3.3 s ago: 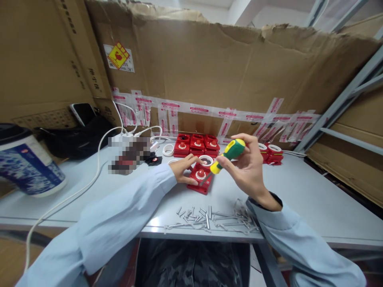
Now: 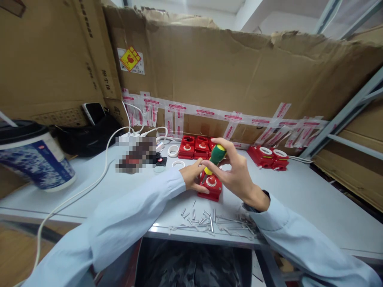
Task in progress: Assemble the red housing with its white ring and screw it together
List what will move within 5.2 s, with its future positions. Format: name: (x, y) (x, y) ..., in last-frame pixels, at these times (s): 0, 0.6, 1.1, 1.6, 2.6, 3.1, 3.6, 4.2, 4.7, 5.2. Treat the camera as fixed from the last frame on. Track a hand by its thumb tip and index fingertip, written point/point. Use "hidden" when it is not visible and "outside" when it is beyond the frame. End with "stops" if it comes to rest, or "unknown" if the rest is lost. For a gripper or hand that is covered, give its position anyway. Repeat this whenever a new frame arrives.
green and yellow screwdriver: (214, 161) (211, 157) (206, 155) (212, 156) (209, 150) (212, 154) (206, 151) (211, 151) stops
left hand: (208, 193)/(214, 166) (208, 194)/(214, 165) (208, 193)/(215, 168) (207, 193)/(213, 165) (217, 151)/(208, 141) (222, 152)/(221, 138) (214, 147)/(212, 143) (222, 155)/(220, 142) (219, 154)/(213, 142) (221, 155)/(214, 142)
right hand: (204, 163)/(210, 141) (207, 154)/(208, 141) (201, 161)/(198, 140) (202, 156)/(211, 141) (203, 162)/(208, 139) (202, 164)/(210, 167) (200, 167)/(204, 158) (200, 164)/(207, 167) (199, 164)/(205, 155) (200, 166)/(207, 158)

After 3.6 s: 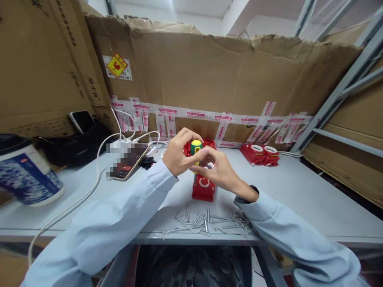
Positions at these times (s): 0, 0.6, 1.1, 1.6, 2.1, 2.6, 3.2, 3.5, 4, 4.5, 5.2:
green and yellow screwdriver: (196, 152) (201, 153) (201, 152) (202, 154) (203, 156) (197, 156) (196, 158) (199, 156) (196, 156) (198, 158) (232, 149)
left hand: (203, 148)/(202, 144) (211, 155)/(209, 143) (208, 155)/(203, 143) (210, 155)/(203, 143) (205, 179)/(209, 149) (199, 193)/(210, 167) (201, 194)/(211, 167) (201, 194)/(213, 172) (200, 191)/(212, 172) (199, 191)/(211, 169) (200, 194)/(214, 172)
right hand: (191, 168)/(195, 160) (191, 166)/(199, 168) (190, 166)/(196, 156) (191, 168)/(198, 160) (197, 172)/(197, 163) (188, 164)/(198, 160) (191, 168)/(197, 154) (193, 165)/(200, 151) (191, 165)/(198, 153) (193, 166)/(198, 154) (220, 149)/(224, 146)

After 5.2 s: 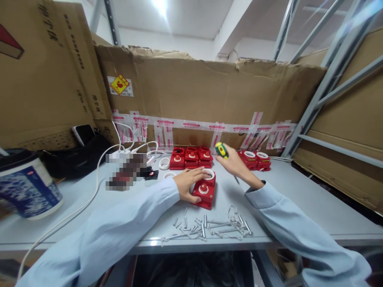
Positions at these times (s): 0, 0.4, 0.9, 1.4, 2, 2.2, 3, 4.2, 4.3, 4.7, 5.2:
green and yellow screwdriver: (225, 155) (221, 172) (220, 171) (218, 166) (214, 173) (224, 162) (222, 214) (254, 134) (270, 126) (277, 145) (227, 182)
red housing with white ring: (205, 188) (205, 189) (204, 189) (203, 186) (207, 182) (210, 180) (194, 184) stops
small metal hammer with chain: hidden hidden hidden hidden hidden hidden hidden (235, 134) (250, 125) (260, 152) (245, 170)
left hand: (198, 201)/(210, 178) (200, 203)/(212, 178) (198, 201)/(212, 178) (197, 195)/(210, 174) (188, 188)/(194, 174) (198, 189)/(200, 172) (189, 197)/(194, 179) (237, 208)/(238, 207) (234, 200)/(234, 205) (208, 186)/(205, 192) (206, 192)/(209, 192)
right hand: (214, 156)/(218, 153) (210, 171)/(215, 178) (209, 171)/(214, 178) (211, 169)/(215, 172) (209, 175)/(209, 168) (215, 165)/(220, 165) (225, 223)/(228, 222) (235, 132)/(239, 135) (250, 122)/(253, 126) (264, 143)/(267, 148) (228, 185)/(231, 185)

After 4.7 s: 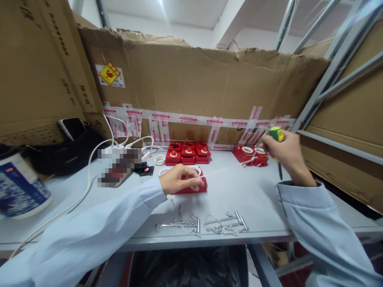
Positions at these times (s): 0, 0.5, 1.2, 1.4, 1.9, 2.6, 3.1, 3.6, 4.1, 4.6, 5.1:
green and yellow screwdriver: (276, 140) (225, 177) (230, 158) (225, 165) (225, 165) (228, 174) (228, 170) (241, 164) (232, 172) stops
small metal hammer with chain: (259, 147) (244, 166) (226, 189) stops
left hand: (204, 182)/(202, 188) (203, 188)/(206, 188) (195, 182)/(193, 177) (194, 181)/(196, 174) (195, 179)/(196, 174) (193, 173)/(193, 173) (190, 166)/(193, 166) (167, 211)/(172, 212) (195, 194)/(198, 165) (188, 191)/(191, 164) (188, 191)/(190, 164)
right hand: (263, 138)/(266, 143) (225, 181)/(228, 181) (236, 147)/(235, 152) (234, 152)/(233, 156) (233, 154)/(232, 158) (230, 178)/(227, 173) (233, 172)/(231, 167) (246, 155)/(246, 157) (233, 165)/(234, 166) stops

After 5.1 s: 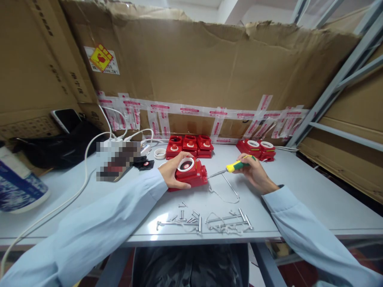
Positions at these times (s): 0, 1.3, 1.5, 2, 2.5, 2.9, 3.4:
green and yellow screwdriver: (235, 167) (230, 181) (230, 180) (230, 181) (229, 180) (228, 183) (237, 158)
left hand: (190, 187)/(192, 158) (197, 189)/(205, 187) (198, 189)/(204, 187) (198, 189)/(204, 187) (198, 189)/(204, 187) (198, 189)/(203, 186) (195, 191)/(204, 186)
right hand: (240, 159)/(241, 160) (237, 185)/(234, 180) (235, 183)/(234, 181) (233, 180)/(235, 181) (229, 184)/(232, 180) (230, 179)/(233, 186) (235, 166)/(238, 166)

